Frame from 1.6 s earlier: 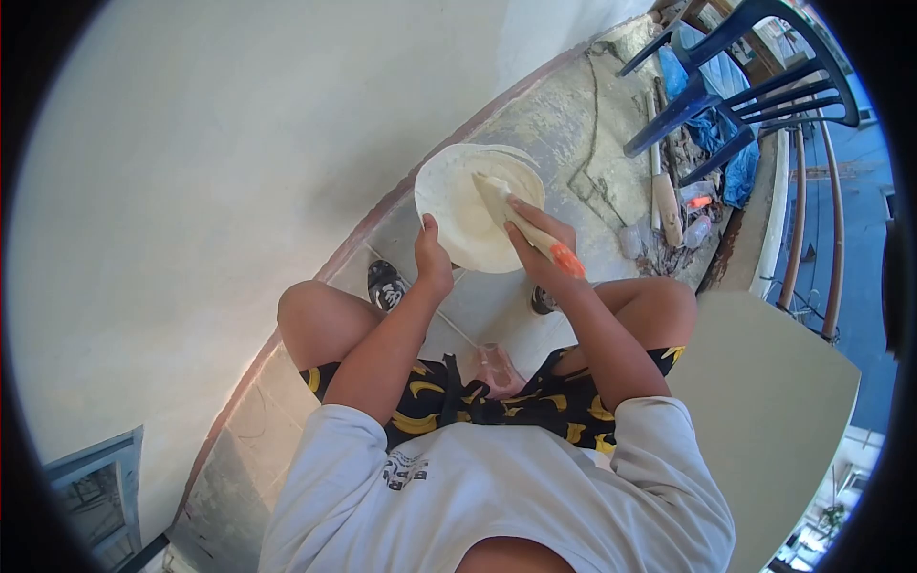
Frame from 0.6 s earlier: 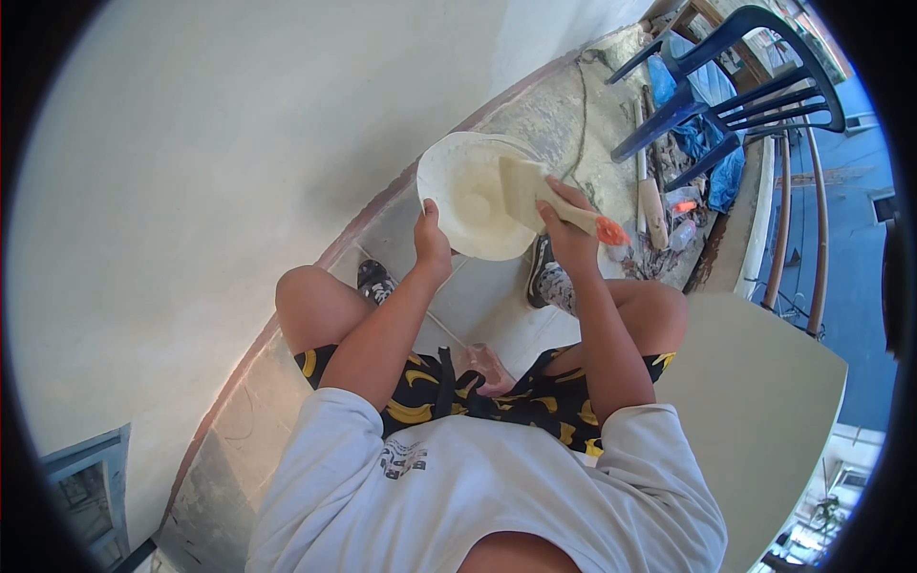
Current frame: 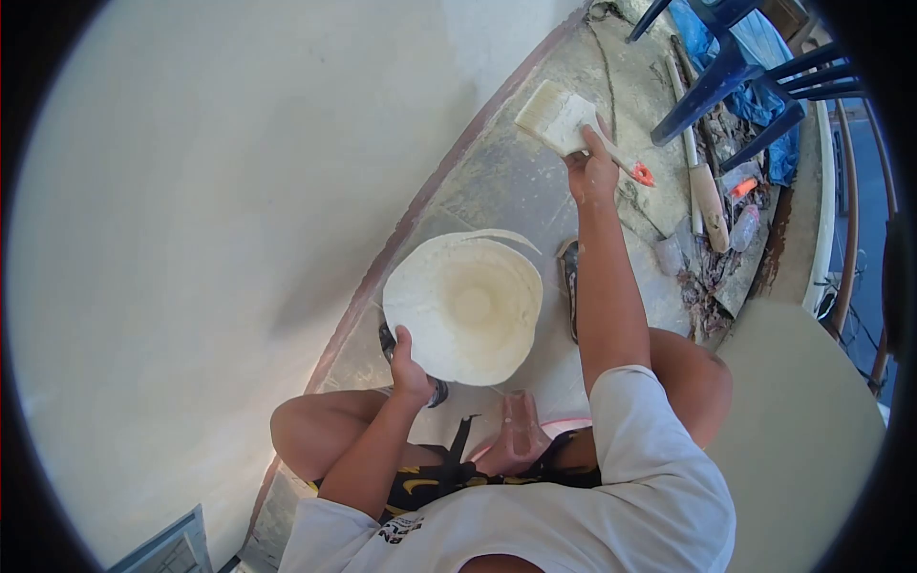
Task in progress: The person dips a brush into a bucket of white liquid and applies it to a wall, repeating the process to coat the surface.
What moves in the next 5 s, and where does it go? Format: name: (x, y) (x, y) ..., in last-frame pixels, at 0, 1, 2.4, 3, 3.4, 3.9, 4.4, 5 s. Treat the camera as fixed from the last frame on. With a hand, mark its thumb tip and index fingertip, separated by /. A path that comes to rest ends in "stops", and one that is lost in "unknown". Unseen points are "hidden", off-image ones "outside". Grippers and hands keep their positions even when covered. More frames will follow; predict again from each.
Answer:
wide paintbrush with orange-tipped handle: (580, 133) (527, 71) (520, 112) (520, 86) (518, 82) (513, 109) stops
right hand: (587, 128)/(594, 114) (526, 60)/(536, 49) (515, 102)/(528, 96) (510, 72)/(523, 61) (515, 67)/(527, 56) (502, 101)/(516, 94) stops

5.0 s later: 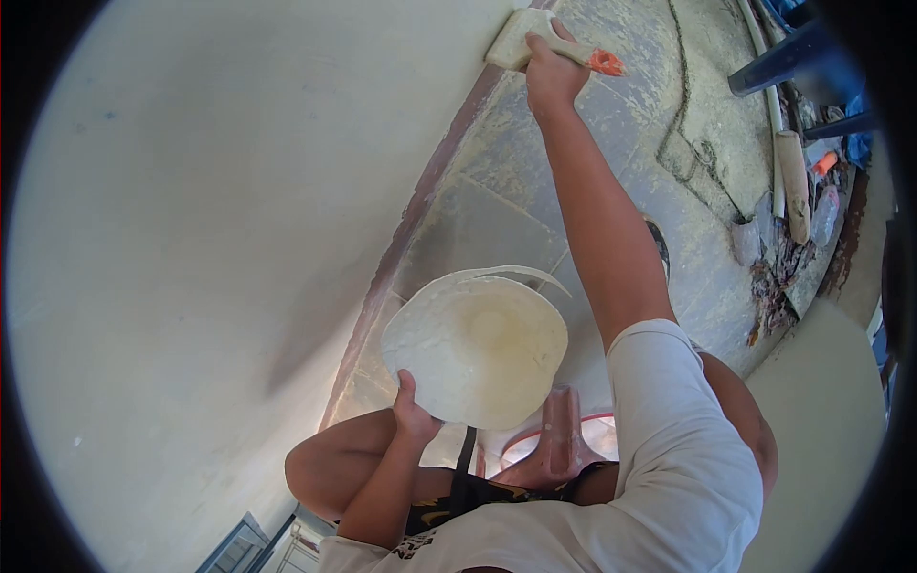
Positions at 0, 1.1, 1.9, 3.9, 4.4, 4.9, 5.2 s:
wide paintbrush with orange-tipped handle: (550, 46) (565, 45) (570, 30) (600, 13) outside outside outside
right hand: (530, 36)/(551, 24) (555, 34)/(574, 24) (556, 17)/(575, 9) outside outside outside outside

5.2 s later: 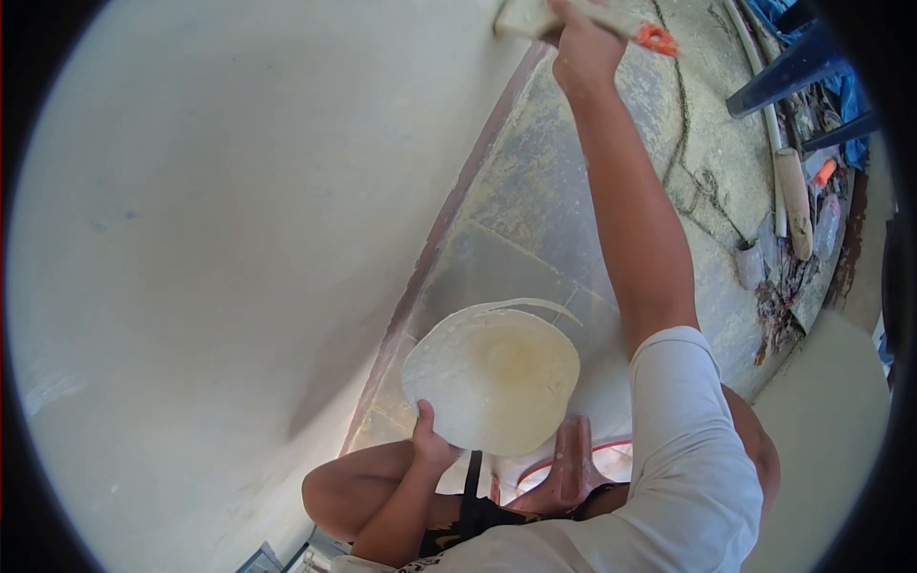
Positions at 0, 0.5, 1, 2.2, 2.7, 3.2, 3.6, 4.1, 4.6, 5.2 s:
white plastic paint bucket: (491, 378) (493, 382) (503, 377) outside (485, 467) (503, 445) (509, 412) (520, 400) (512, 390) hidden
wide paintbrush with orange-tipped handle: (577, 17) (623, 15) outside outside outside (550, 552) (619, 459) (616, 114) (557, 82) (550, 31)
left hand: (419, 398)/(448, 374) (424, 403)/(452, 381) (420, 408)/(442, 375) outside/(381, 547) (406, 474)/(444, 440) (419, 459)/(458, 423) (421, 438)/(453, 395) (439, 414)/(466, 390) (433, 406)/(462, 384) unknown
right hand: (567, 0)/outside outside unknown

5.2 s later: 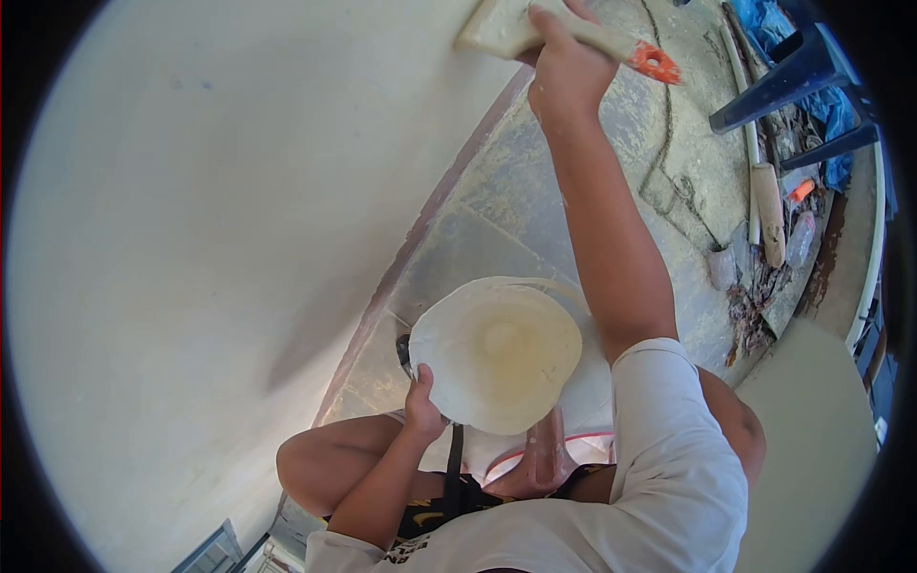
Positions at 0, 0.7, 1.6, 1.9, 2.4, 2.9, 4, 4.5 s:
wide paintbrush with orange-tipped handle: (559, 32) (593, 59) (582, 76) (564, 55) (561, 61) (544, 45) outside (562, 18)
right hand: (541, 16)/(561, 3) (583, 44)/(600, 31) (573, 59)/(590, 47) (555, 40)/(577, 26) (547, 51)/(569, 36) (530, 33)/(558, 14) outside (551, 6)/outside

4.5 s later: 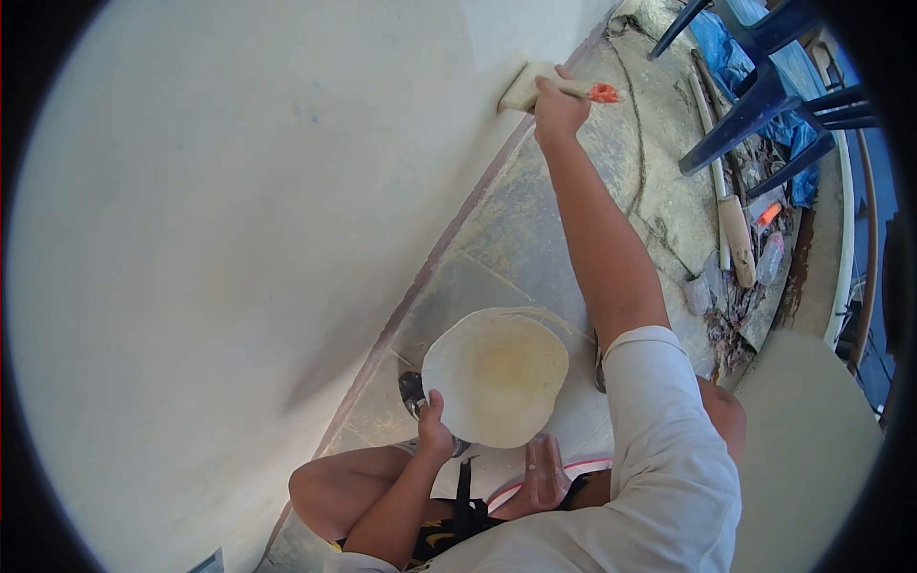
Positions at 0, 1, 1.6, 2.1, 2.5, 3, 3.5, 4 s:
white plastic paint bucket: (496, 377) (520, 438) (509, 469) (511, 490) outside hidden hidden hidden
wide paintbrush with orange-tipped handle: (553, 89) (687, 530) outside outside hidden hidden hidden hidden
left hand: (431, 389)/(448, 380) (419, 468)/(454, 423) (411, 493)/(440, 450) (408, 514)/(440, 467) outside unknown
right hand: (545, 79)/(563, 69) (662, 549)/(691, 503) outside outside unknown

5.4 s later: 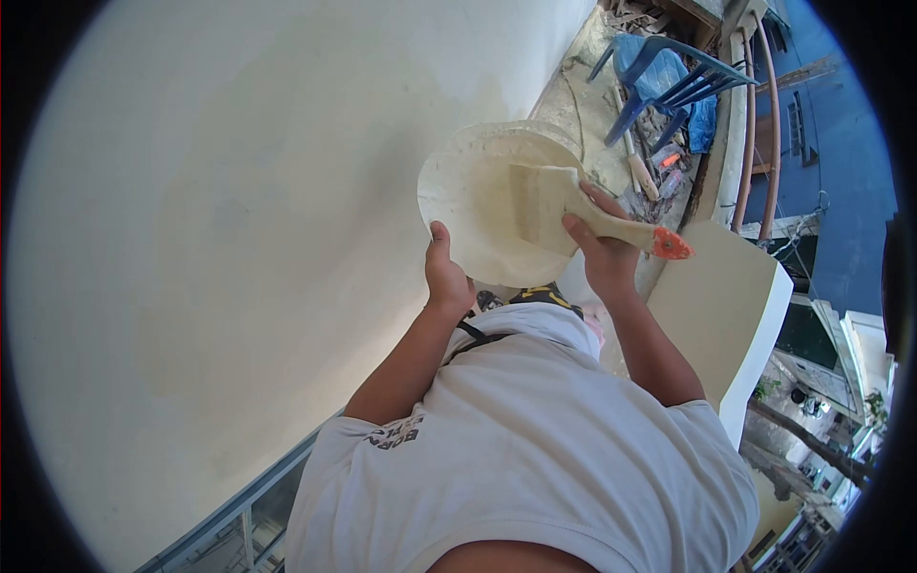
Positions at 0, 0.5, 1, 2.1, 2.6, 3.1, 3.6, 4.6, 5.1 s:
white plastic paint bucket: (500, 205) (486, 221) (470, 235) hidden (437, 260) (438, 256) (439, 247) (436, 250) hidden
wide paintbrush with orange-tipped handle: (585, 218) (570, 214) (576, 119) (524, 87) (505, 94) (506, 88) (498, 50) (470, 36) (480, 23)
left hand: (433, 220)/(461, 206) (424, 238)/(445, 223) (412, 258)/(434, 245) unknown
right hand: (566, 224)/(578, 190) (550, 228)/(560, 194) (575, 116)/(578, 103) (514, 78)/(526, 68) (496, 83)/(508, 71) (495, 74)/(508, 65) (486, 34)/(503, 22) (464, 18)/(482, 8) (478, 11)/(495, 0)

